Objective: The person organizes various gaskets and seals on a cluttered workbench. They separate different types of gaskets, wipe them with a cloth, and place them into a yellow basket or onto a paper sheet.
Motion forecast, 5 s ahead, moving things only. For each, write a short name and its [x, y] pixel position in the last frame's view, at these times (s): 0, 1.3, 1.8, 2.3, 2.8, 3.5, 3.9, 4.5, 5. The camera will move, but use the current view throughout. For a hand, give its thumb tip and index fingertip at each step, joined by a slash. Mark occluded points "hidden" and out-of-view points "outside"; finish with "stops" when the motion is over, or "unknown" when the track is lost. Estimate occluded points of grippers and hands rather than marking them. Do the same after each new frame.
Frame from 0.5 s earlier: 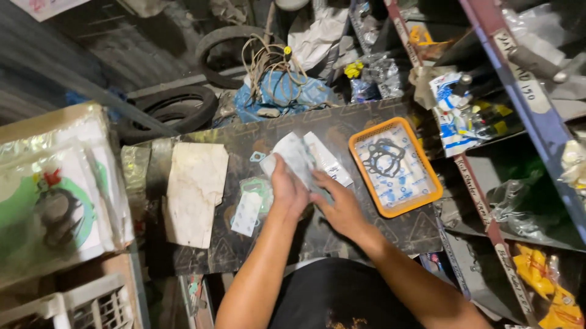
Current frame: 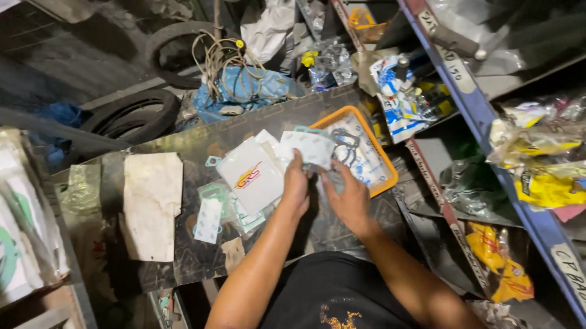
grey-green wiping cloth: [328, 178] [242, 238] [240, 251] [242, 231] [300, 205] [317, 190] [340, 181] [254, 193] hidden
black gasket in white packet: [307, 148] [338, 149] [338, 149] [338, 149] [338, 149] [338, 149] hidden hidden hidden
green outline gasket in packet: [208, 220] [206, 230] [230, 231] [225, 228] [273, 203] [291, 197] [336, 151] [330, 158] [330, 158]
green outline gasket in clear packet: hidden hidden hidden hidden hidden hidden [293, 197] [258, 192] [227, 187]
left hand: [296, 145]/[309, 152] [194, 241]/[192, 237] [226, 226]/[227, 223] [204, 204]/[228, 190] [251, 184]/[268, 172] [271, 177]/[287, 169] [275, 176]/[291, 168] [234, 174]/[258, 166] [193, 190]/[212, 180]
right hand: [325, 182]/[333, 163] [230, 226]/[236, 214] [229, 232]/[235, 226] [231, 211]/[231, 202] [296, 196]/[308, 160] [313, 183]/[330, 156] [345, 167]/[368, 157] [247, 205]/[248, 177] [171, 240]/[174, 198]

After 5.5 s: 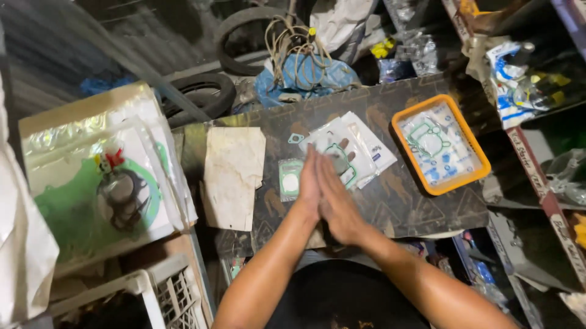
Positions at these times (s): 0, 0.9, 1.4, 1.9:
grey-green wiping cloth: hidden [378, 151] [370, 174] hidden
green outline gasket in clear packet: [339, 164] [376, 169] [368, 150] [344, 174]
left hand: [308, 150]/[324, 147] [368, 144]/[366, 142] [363, 147]/[335, 141] [344, 135]/[353, 147]
right hand: [317, 200]/[314, 163] [384, 154]/[389, 133] [370, 178]/[367, 151] [345, 190]/[337, 167]

